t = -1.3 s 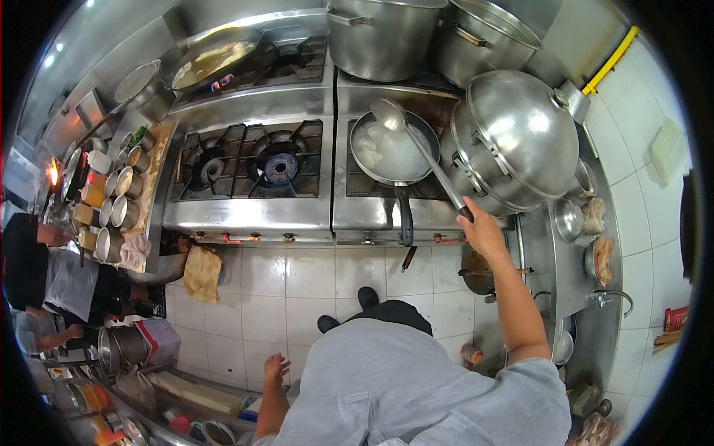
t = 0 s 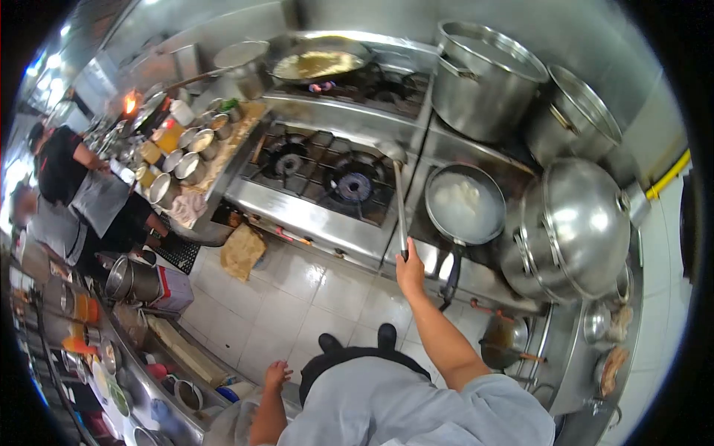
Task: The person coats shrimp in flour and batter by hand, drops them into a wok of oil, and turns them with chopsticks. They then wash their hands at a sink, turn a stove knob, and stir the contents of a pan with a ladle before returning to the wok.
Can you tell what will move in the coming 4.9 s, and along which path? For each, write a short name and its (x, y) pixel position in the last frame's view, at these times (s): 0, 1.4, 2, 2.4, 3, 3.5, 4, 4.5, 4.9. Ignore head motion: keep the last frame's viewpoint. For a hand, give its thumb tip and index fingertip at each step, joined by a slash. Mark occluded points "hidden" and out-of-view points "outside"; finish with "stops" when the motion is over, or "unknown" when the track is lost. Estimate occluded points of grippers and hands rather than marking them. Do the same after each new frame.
long metal ladle: (400, 201) (287, 97) stops
wooden chopsticks: hidden (252, 138) (234, 85) (302, 40) (288, 52) (302, 36) (301, 48) stops
battered shrimp: hidden (327, 58) (327, 58) (327, 58) (314, 57) (312, 59) (308, 63) (310, 62) (299, 66)
left hand: (283, 363)/(285, 363) (213, 326)/(214, 328) (204, 273)/(207, 277) (205, 266)/(208, 269) (207, 272)/(209, 274) (204, 270)/(205, 270) (201, 271)/(206, 277) stops
right hand: (400, 256)/(412, 238) (253, 160)/(250, 156) (241, 85)/(241, 82) (307, 29)/(314, 30) (293, 37)/(299, 41) (305, 29)/(310, 30) (306, 34)/(313, 38) stops

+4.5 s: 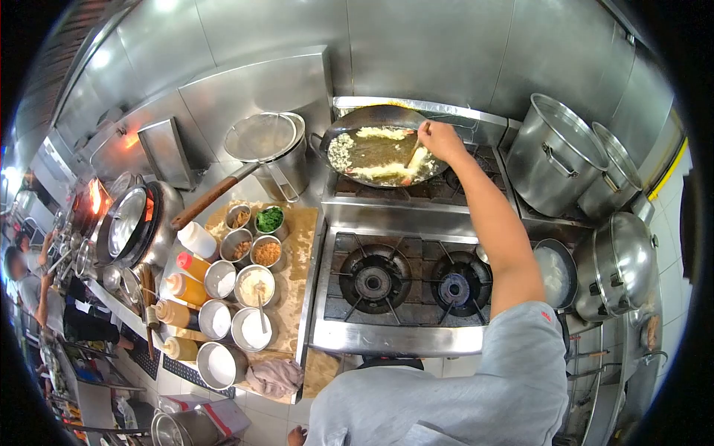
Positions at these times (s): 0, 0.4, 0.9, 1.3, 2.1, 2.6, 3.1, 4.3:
wooden chopsticks: (414, 149) (404, 146) (403, 140) (392, 140) (393, 136) (382, 116) (394, 120) (384, 111)
battered shrimp: (418, 163) (405, 169) (394, 170) stops
battered shrimp: (377, 172) (377, 172) (377, 172) (353, 165) (350, 155) (364, 144) (372, 141) (383, 146)
right hand: (421, 131)/(425, 133) (415, 128)/(418, 132) (416, 120)/(419, 121) (398, 117)/(405, 121) (406, 122)/(405, 121) (388, 110)/(390, 106) (400, 109)/(401, 110) (388, 105)/(387, 102)

